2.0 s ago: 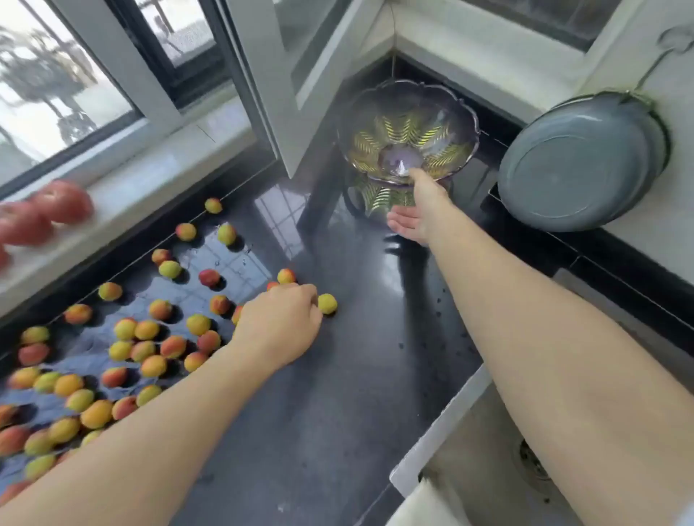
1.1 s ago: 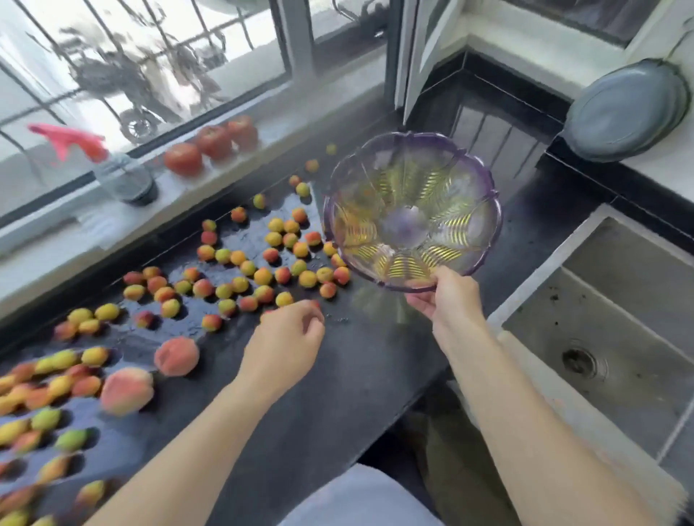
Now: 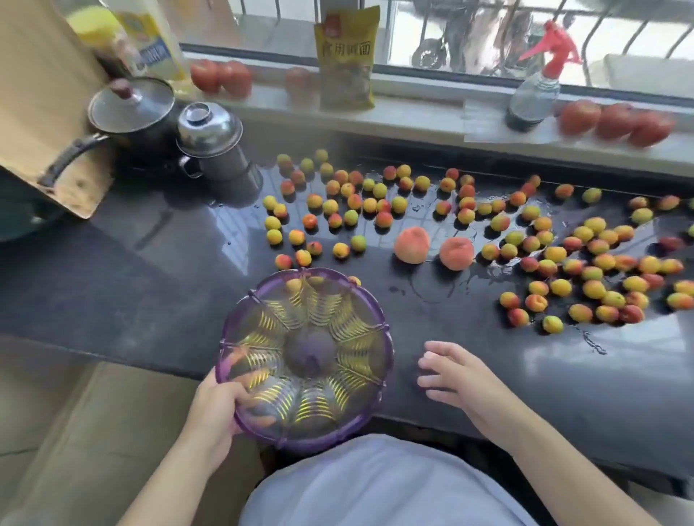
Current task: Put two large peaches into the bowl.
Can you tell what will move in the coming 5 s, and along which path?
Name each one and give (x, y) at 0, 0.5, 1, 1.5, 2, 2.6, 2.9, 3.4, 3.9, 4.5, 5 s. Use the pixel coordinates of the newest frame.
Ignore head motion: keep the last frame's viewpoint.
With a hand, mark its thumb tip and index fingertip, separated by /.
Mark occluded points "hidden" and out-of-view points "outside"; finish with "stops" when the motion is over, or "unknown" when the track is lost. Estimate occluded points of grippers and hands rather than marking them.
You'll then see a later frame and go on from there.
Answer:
purple translucent bowl: (306, 359) (199, 346) (204, 342) (219, 344) (242, 352) (285, 354) (392, 342) (425, 350) (432, 349) stops
large pink and cream peach: (412, 245) (412, 245) (405, 245) (320, 272) (225, 356) (255, 342) (377, 316) (424, 370) (418, 371) (443, 356) (444, 357)
large reddish peach: (457, 253) (457, 253) (457, 253) (457, 253) (457, 253) (457, 253) (457, 253) (457, 253) (451, 249) (471, 271) (406, 323)
left hand: (245, 408)/(254, 352) (171, 419)/(160, 379) (173, 414)/(168, 376) (180, 413)/(164, 372) (198, 423)/(188, 379) (229, 415)/(229, 366) (325, 379)/(336, 332) (360, 378)/(371, 334) (371, 373)/(385, 344) (364, 367)/(382, 343) (364, 370)/(383, 346)
right hand: (425, 356)/(422, 348) (380, 317)/(372, 312) (396, 253)/(403, 222) (306, 300)/(302, 253) (229, 375)/(212, 345) (344, 293)/(335, 268) (507, 309)/(498, 293) (521, 299)/(510, 290) (438, 256)/(445, 230) (457, 288)/(466, 246) (393, 335)/(404, 303)

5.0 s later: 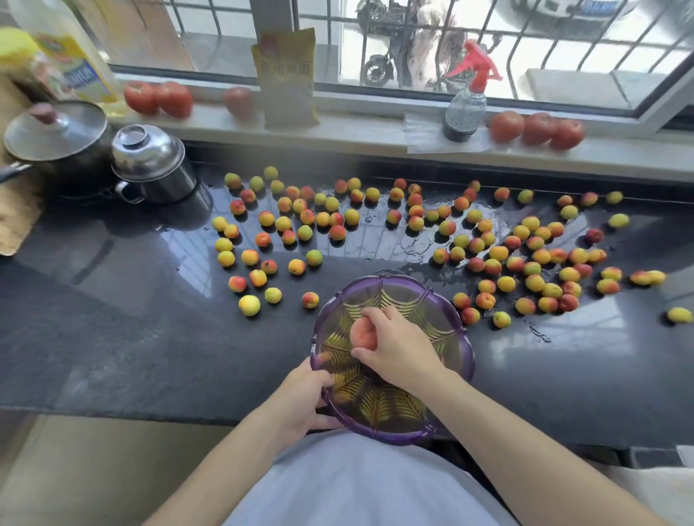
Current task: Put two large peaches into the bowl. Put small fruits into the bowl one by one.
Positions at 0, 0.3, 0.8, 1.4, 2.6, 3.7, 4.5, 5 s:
purple translucent bowl: (391, 359) (393, 358) (391, 358) (391, 358) (391, 358) (375, 343) stops
large pink and cream peach: (405, 363) (406, 364) (406, 365) (406, 365) (406, 365) (387, 354) (379, 357) (379, 357)
large reddish peach: (365, 334) (365, 342) (371, 337) (371, 337) (371, 337) (354, 328) (346, 330) (346, 330)
small red and olive fruit: (310, 299) (310, 299) (310, 299) hidden hidden (381, 324) (370, 329) (362, 333)
small yellow-green fruit: (272, 295) (272, 295) (272, 295) (272, 295) (272, 295) (272, 295) (269, 294) (340, 333)
left hand: (327, 388)/(344, 360) (328, 386)/(344, 361) (291, 361)/(294, 346) (253, 379)/(239, 364) (254, 375)/(242, 364) (256, 378)/(240, 350) (248, 382)/(237, 353) (224, 330)/(218, 337)
right hand: (352, 349)/(361, 315) (350, 360)/(362, 325) (401, 318)/(409, 292) (299, 289)/(313, 282) (402, 329)/(394, 327) (440, 324)/(440, 317) (269, 289)/(283, 285) (341, 343)/(335, 329)

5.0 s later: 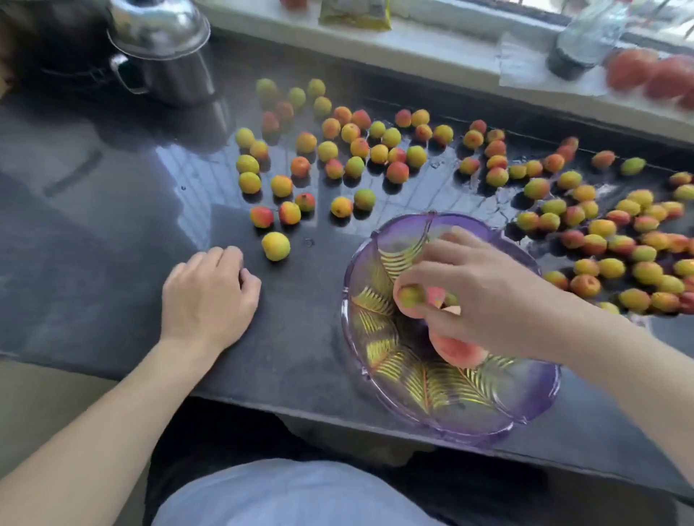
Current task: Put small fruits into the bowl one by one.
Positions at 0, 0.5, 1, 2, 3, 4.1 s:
purple translucent bowl: (450, 329) (450, 329) (456, 324) (76, 267) (117, 247) (131, 240)
large pink and cream peach: (459, 338) (463, 338) (468, 338) (98, 292) (120, 296) (120, 296)
large reddish peach: (421, 293) (420, 292) (420, 292) (49, 269) (131, 231) (131, 231)
small yellow-green fruit: (411, 295) (402, 322) (401, 323) (64, 308) (92, 281) (92, 281)
small round yellow fruit: (275, 246) (275, 246) (275, 246) (275, 246) (100, 274) (102, 302)
left hand: (238, 274)/(229, 282) (233, 272)/(224, 286) (393, 298)/(380, 253) outside outside outside
right hand: (416, 309)/(405, 290) (403, 339)/(392, 317) (517, 279)/(504, 261) (275, 217)/(281, 222) (99, 281)/(65, 266) (283, 182)/(286, 179)

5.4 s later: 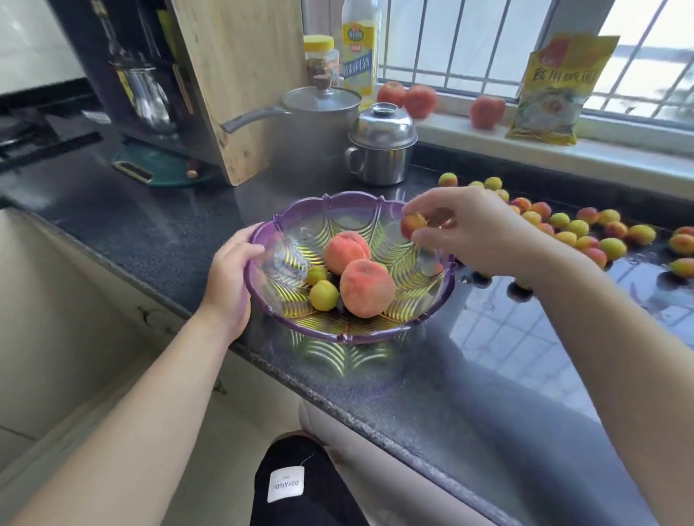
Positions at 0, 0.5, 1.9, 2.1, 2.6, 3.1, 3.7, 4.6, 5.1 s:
purple translucent bowl: (349, 268) (355, 268) (351, 268) (352, 268) (354, 270) (356, 269) (385, 261) (391, 262) (391, 262)
small orange and red fruit: (413, 224) (396, 267) (440, 269) stops
small red and yellow fruit: hidden hidden hidden (465, 257) (391, 230) (378, 251) (426, 260) stops
small red and green fruit: hidden hidden hidden hidden (487, 267) hidden hidden (516, 216) (432, 254)
left hand: (260, 242)/(276, 231) (262, 250)/(277, 231) (260, 248)/(276, 231) (260, 248)/(275, 231) (261, 250)/(276, 231) (259, 246)/(275, 230) (297, 253)/(304, 235) stops
right hand: (414, 234)/(403, 213) (397, 273)/(392, 256) (432, 287)/(432, 274) (459, 262)/(462, 244) (397, 230)/(376, 220) (384, 251)/(384, 254) (550, 268)/(539, 257) (498, 211)/(497, 191) (426, 244)/(430, 252)

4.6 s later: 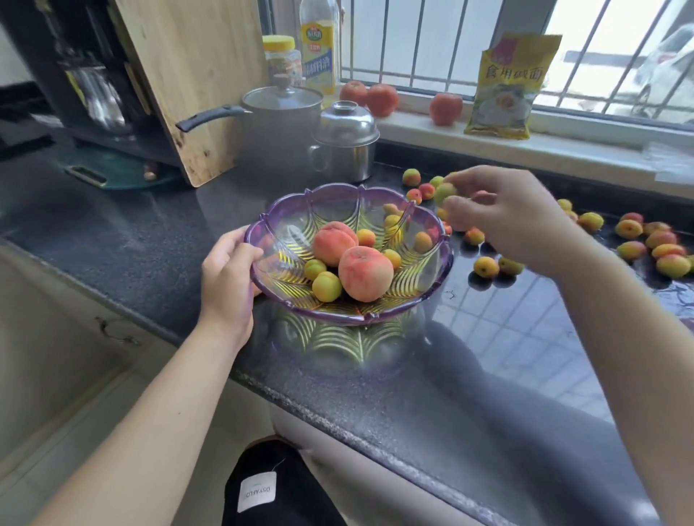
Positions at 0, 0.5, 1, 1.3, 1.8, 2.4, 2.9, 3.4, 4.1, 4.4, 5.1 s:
purple translucent bowl: (349, 255) (349, 255) (351, 255) (349, 255) (346, 255) (355, 263) (362, 267) stops
small red and green fruit: (446, 194) (381, 242) stops
small yellow-orange fruit: (486, 267) (486, 267) (486, 267) (486, 267) (497, 252) (384, 244) (327, 310) stops
small green fruit: (511, 265) (511, 265) (511, 265) (511, 265) (511, 265) (511, 265) (511, 265) (518, 257) (528, 245) (436, 236) (376, 315)
left hand: (254, 253)/(264, 229) (255, 252)/(264, 230) (256, 254)/(265, 230) (254, 253)/(263, 229) (252, 252)/(260, 229) (238, 242)/(247, 221) (258, 253)/(264, 233) stops
right hand: (444, 197)/(444, 178) (384, 236)/(389, 244) (435, 176)/(425, 180) (504, 258)/(501, 246) (491, 260)/(500, 246) (383, 245)/(363, 230) (324, 320)/(306, 303) (508, 219)/(493, 214) (521, 247)/(521, 232) (419, 247)/(405, 227) (386, 309)/(371, 303)

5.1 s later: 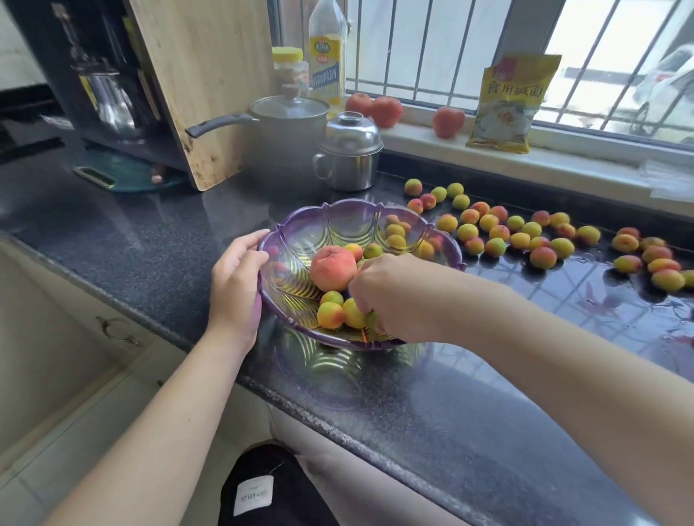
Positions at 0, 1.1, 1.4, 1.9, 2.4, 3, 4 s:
purple translucent bowl: (361, 274) (306, 270) (286, 262) (293, 261) stops
large pink and cream peach: hidden (332, 277) (311, 266) (318, 267) stops
large reddish peach: (333, 268) (286, 263) (263, 256) (270, 256) stops
small yellow-green fruit: (332, 298) (282, 293) (264, 286) stops
small round yellow fruit: (355, 313) (305, 307) (286, 296) (293, 297) stops
small orange and red fruit: hidden (342, 253) (319, 244) stops
small red and yellow fruit: (352, 253) (308, 245) (285, 237) (290, 239) stops
small red and green fruit: (372, 252) (329, 245) (305, 236) stops
small yellow-orange fruit: (331, 314) (277, 310) (259, 301) (267, 301) stops
small green fruit: (376, 321) (329, 310) (310, 299) (317, 297) stops
small golden fruit with red blush: hidden (424, 249) (424, 246) (426, 199) (346, 243) stops
small golden yellow fruit: hidden hidden (395, 242) (395, 242) (395, 242) (395, 242) (399, 193)
left hand: (259, 256)/(272, 235) (215, 263)/(212, 232) (194, 258)/(192, 231) (198, 257)/(198, 229) stops
right hand: (387, 314)/(372, 309) (439, 250)/(432, 238) (413, 252)/(416, 234) (417, 198)/(413, 184) (339, 245)/(329, 239) (434, 199)/(420, 195) (389, 200)/(384, 181)

